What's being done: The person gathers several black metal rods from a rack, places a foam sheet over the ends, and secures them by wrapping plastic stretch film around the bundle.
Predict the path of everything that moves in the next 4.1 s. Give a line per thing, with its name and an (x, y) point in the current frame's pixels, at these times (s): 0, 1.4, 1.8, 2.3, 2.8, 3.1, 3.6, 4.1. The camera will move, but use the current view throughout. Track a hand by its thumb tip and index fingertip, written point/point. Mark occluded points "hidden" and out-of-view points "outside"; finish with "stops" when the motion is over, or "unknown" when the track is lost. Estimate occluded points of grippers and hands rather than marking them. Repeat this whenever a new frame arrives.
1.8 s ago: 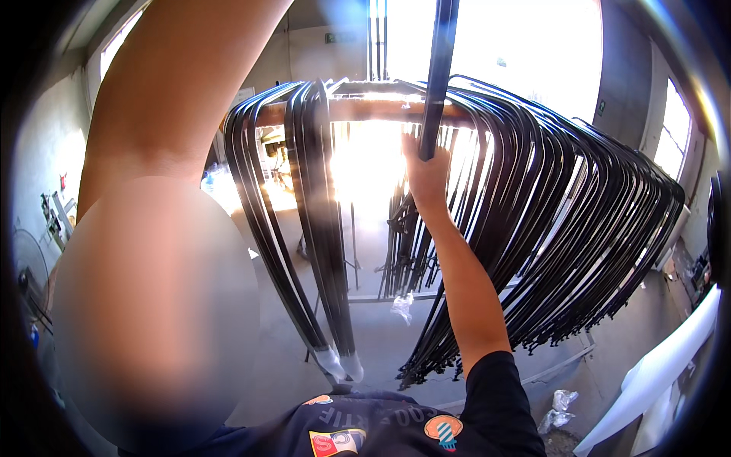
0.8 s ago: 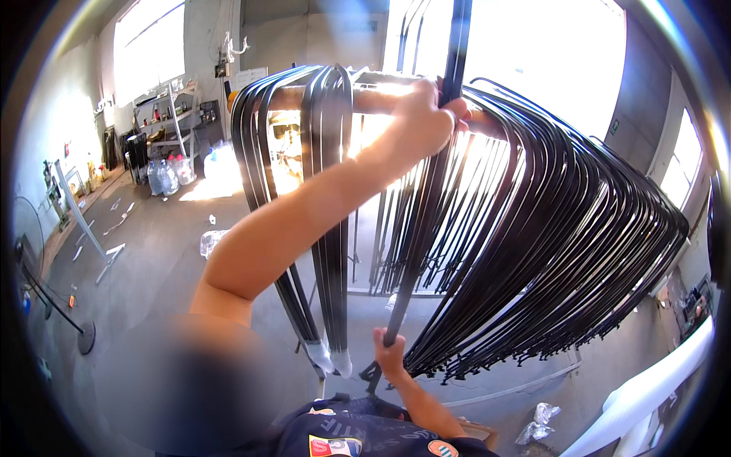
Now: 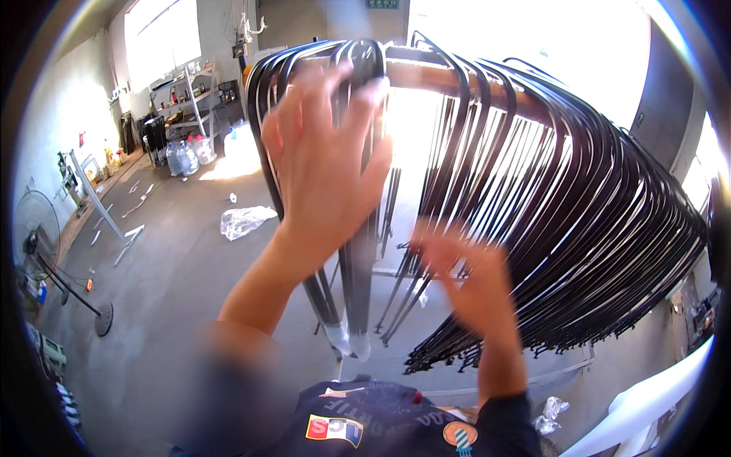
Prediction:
bundle of black U-shaped metal rods: (443, 194) (443, 194) (479, 227) (479, 226) (472, 232) (447, 235) (429, 271) (421, 273)
left hand: (382, 144)/(376, 100) (483, 201)/(467, 161) (529, 206)/(534, 181) (530, 167)/(524, 147) (522, 171)/(514, 171) (505, 185)/(513, 162) (464, 272)/(462, 260) (442, 282)/(447, 277)
right hand: (422, 251)/(417, 243) (599, 148)/(625, 130) (577, 196)/(599, 182) (570, 218)/(593, 185) (502, 246)/(547, 211) (497, 250)/(517, 229) (493, 294)/(493, 279) (435, 330)/(437, 326)

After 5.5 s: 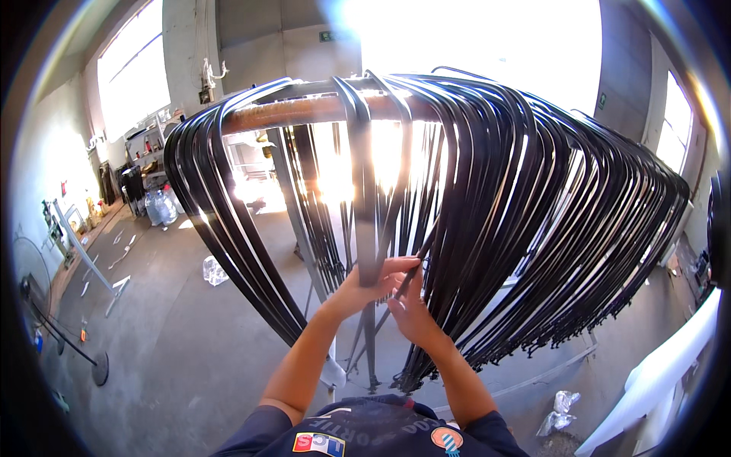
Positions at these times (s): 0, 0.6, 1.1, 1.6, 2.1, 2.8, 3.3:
bundle of black U-shaped metal rods: (369, 228) (347, 272) (287, 274) (294, 239) (307, 208) (348, 233) (365, 284)
left hand: (394, 282)/(410, 263) (367, 275)/(364, 274) (318, 304)/(318, 305) (291, 141)/(310, 145) (313, 92)/(317, 100) (356, 159)/(393, 160) (343, 150)/(360, 148)
right hand: (391, 297)/(420, 259) (385, 319)/(374, 307) (391, 351)/(388, 346) (379, 289)/(375, 281) (456, 186)/(468, 135) (421, 257)/(453, 217) (399, 267)/(389, 238)

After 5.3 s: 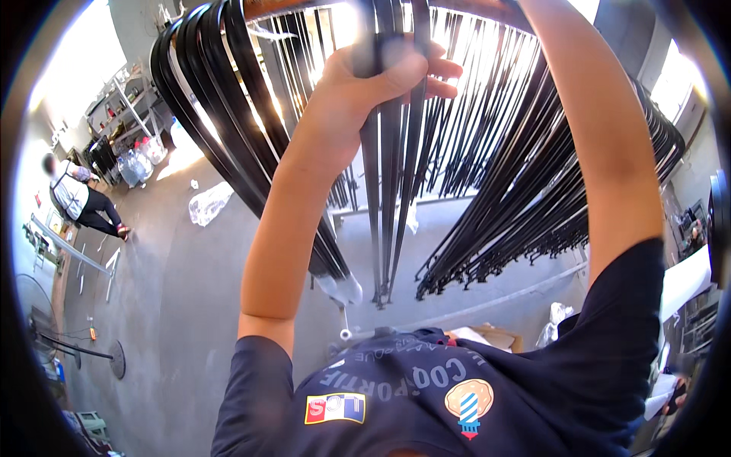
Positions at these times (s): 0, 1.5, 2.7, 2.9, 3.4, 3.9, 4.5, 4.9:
bundle of black U-shaped metal rods: (386, 126) (396, 217) (380, 275) (376, 282) (379, 266) (382, 263) (382, 303) (382, 303)
white foam sheet: hidden hidden hidden (476, 346) (476, 346) (476, 346) (476, 346) (483, 329)
left hand: (419, 58)/(434, 49) (389, 258)/(398, 224) (379, 301)/(378, 297) (369, 298)/(368, 292) (380, 284)/(382, 275) (389, 279)/(391, 269) (426, 336)/(429, 334) (471, 319)/(473, 315)
right hand: outside (396, 263)/(389, 258) (389, 280)/(389, 276) (390, 282)/(389, 276) (380, 281)/(380, 280) (382, 279)/(380, 279) (429, 381)/(427, 377) (441, 352)/(462, 347)

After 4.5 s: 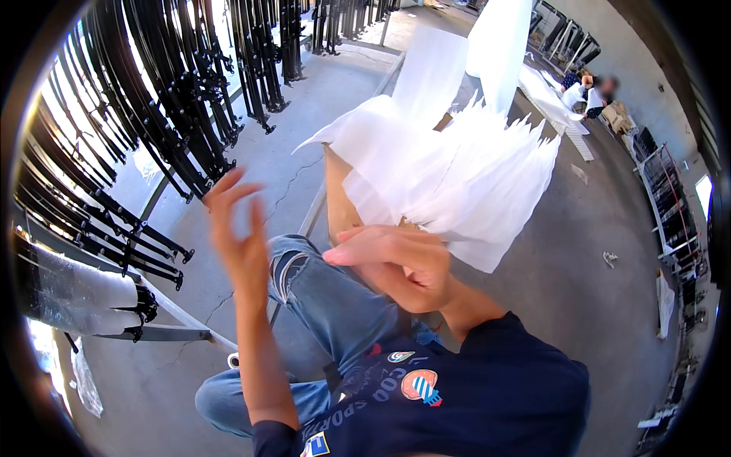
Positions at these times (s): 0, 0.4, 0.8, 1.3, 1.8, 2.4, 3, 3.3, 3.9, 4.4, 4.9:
bundle of black U-shaped metal rods: (103, 223) (103, 223) (103, 223) (103, 223) (80, 221) (78, 235) (88, 239) (92, 224) (87, 208) (67, 188) (57, 182)
white foam sheet: (360, 137) (335, 94) (191, 260) (206, 248) (188, 264) (181, 264) (183, 259) (180, 243) (164, 235) (134, 199) (116, 179)
left hand: (247, 204)/(243, 191) (293, 98)/(291, 96) (144, 313)/(151, 310) (157, 294)/(122, 290) (145, 236)/(136, 228) (136, 235)/(129, 226) (140, 250)/(134, 241) (157, 264)/(132, 234) (127, 249)/(123, 230) (89, 229)/(90, 211) (89, 224)/(82, 206)
right hand: (362, 264)/(338, 259) (302, 186)/(328, 132) (199, 238)/(178, 174) (186, 230)/(188, 233) (167, 233)/(156, 227) (150, 226)/(152, 221) (158, 232)/(132, 230) (141, 211)/(135, 217) (130, 191)/(127, 195) (107, 169)/(109, 175) (67, 165)/(64, 164)

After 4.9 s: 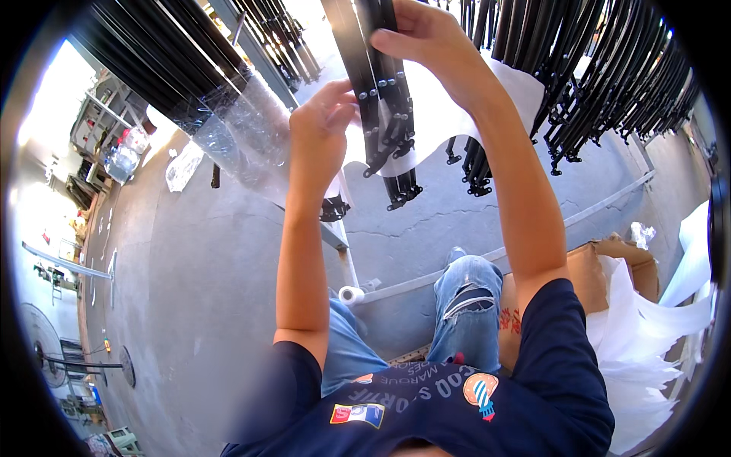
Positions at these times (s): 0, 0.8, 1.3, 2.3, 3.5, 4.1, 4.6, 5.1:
bundle of black U-shaped metal rods: (368, 46) (359, 41) (365, 48) (345, 71) (345, 71) (349, 57) (339, 49) (349, 59)
white foam sheet: (440, 114) (447, 145) (422, 140) (412, 167) (388, 159) (389, 170) (403, 147) (400, 137)
left hand: (352, 107)/(357, 83) (347, 104)/(356, 77) (347, 127)/(354, 101) (358, 133)/(327, 105) (376, 114)/(372, 114) (316, 95)/(311, 79) (387, 106)/(398, 100) (378, 114)/(369, 107)
right hand: (378, 33)/(367, 24) (416, 89)/(414, 95) (426, 64)/(408, 70) (384, 102)/(380, 88) (372, 153)/(387, 117) (372, 142)/(362, 100) (367, 139)/(364, 110) (373, 129)/(376, 108)

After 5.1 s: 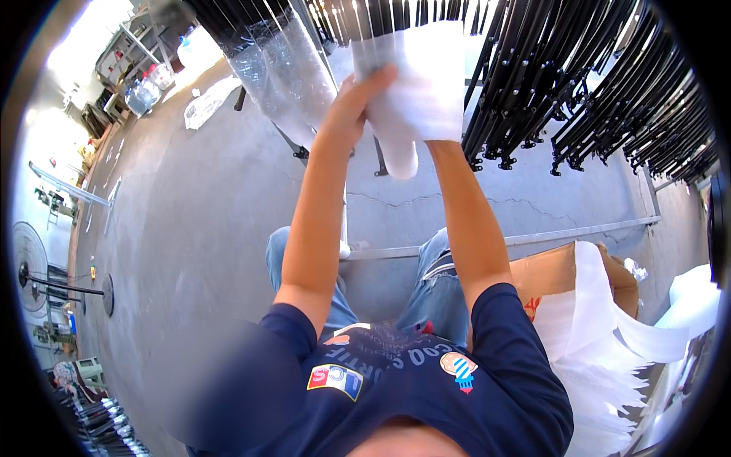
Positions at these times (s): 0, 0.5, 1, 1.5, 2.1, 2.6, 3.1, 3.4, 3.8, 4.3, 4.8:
bundle of black U-shaped metal rods: (379, 23) (378, 41) (381, 89) (391, 132) (389, 30) (384, 11) outside stops
white foam sheet: (411, 97) (406, 112) (381, 129) (376, 152) (381, 107) (363, 98) (343, 104) stops
roll of clear stretch film: (344, 249) (344, 249) (344, 249) (344, 249) (338, 239) (397, 148) (380, 92) (377, 92) (383, 115) (388, 124) (436, 50)
left hand: (394, 69)/(389, 67) (396, 66)/(390, 66) (353, 64)/(344, 55) (368, 39)/(370, 54) (384, 52)/(388, 59) (368, 79)/(365, 68) (387, 102)/(383, 77) (386, 84)/(381, 73) (361, 60)/(360, 63) (344, 46)/(345, 52) (335, 28)/(336, 34)
right hand: (390, 89)/(397, 73) (434, 81)/(432, 86) (377, 77)/(365, 79) (384, 210)/(382, 210) (334, 250)/(335, 242) (464, 144)/(451, 104) (413, 64)/(430, 46) (392, 71)/(416, 48) (409, 89)/(418, 52) (411, 103)/(413, 63) (414, 25)/(445, 4)

